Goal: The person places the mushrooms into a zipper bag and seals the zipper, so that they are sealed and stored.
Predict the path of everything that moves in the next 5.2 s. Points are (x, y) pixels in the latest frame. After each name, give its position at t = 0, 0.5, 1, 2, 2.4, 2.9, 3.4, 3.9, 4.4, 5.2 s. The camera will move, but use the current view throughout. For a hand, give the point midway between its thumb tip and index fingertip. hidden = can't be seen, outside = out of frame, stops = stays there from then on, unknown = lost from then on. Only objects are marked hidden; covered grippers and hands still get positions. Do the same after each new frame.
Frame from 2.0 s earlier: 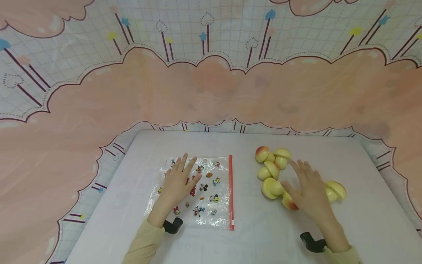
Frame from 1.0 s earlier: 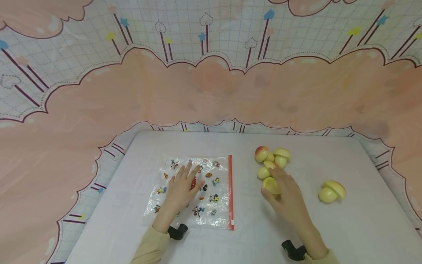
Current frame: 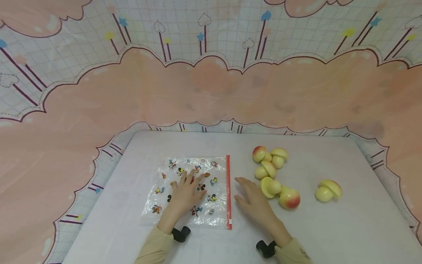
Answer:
right hand: (231, 187) (229, 186) (230, 187) (229, 189) (228, 190) (224, 189) stops

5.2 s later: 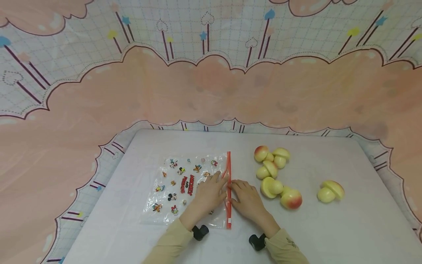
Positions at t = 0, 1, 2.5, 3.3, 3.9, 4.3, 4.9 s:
left hand: (223, 183) (213, 183) (209, 182) (209, 177) stops
right hand: (225, 192) (223, 193) (224, 192) (227, 187) (243, 186) (255, 183) (266, 184)

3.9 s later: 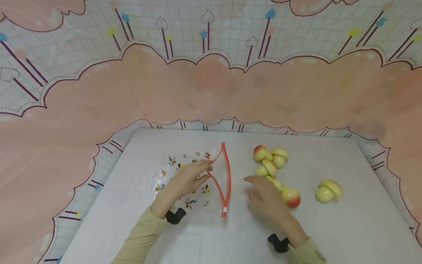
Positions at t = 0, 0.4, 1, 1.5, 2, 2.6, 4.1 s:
yellow toy mushroom with reddish cap: (274, 185) (274, 185) (274, 185) (270, 186) (269, 186) (270, 187) (264, 179)
right hand: (242, 185) (255, 182) (265, 183) (268, 184) (268, 184) (268, 184) (262, 178)

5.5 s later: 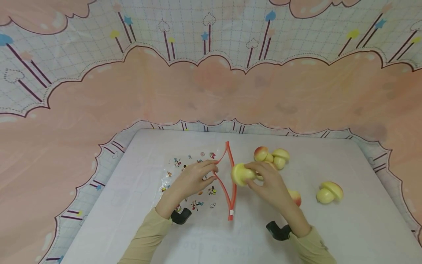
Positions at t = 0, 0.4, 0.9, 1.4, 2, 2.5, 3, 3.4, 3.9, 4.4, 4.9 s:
yellow toy mushroom with reddish cap: (243, 175) (235, 174) (228, 176) (224, 180) (222, 182) (218, 183) stops
right hand: (242, 173) (233, 173) (225, 175) (221, 177) (221, 178) (226, 177) (242, 176) (258, 178) (272, 182) (283, 191) (283, 195)

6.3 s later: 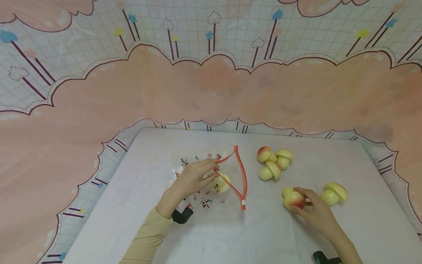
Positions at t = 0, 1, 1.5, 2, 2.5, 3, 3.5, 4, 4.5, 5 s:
yellow toy mushroom with reddish cap: (293, 199) (294, 192) (287, 186) (278, 180) (265, 175) (251, 175) (241, 177) (236, 179) (233, 181) (233, 185)
right hand: (287, 198) (289, 192) (282, 187) (274, 180) (260, 176) (245, 176) (235, 178) (231, 179) (231, 179) (235, 180)

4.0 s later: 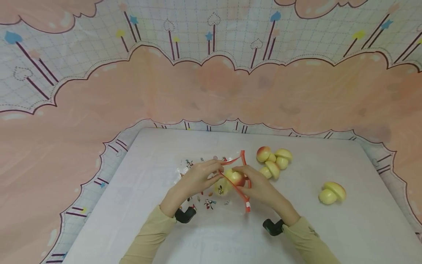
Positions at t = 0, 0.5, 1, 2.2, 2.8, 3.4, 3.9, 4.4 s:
yellow toy mushroom with reddish cap: (221, 187) (221, 187) (213, 186) stops
left hand: (219, 176) (219, 174) (217, 173) (212, 170) stops
right hand: (230, 178) (230, 179) (235, 179) (281, 180) (304, 183) (320, 183) (326, 183) (328, 185)

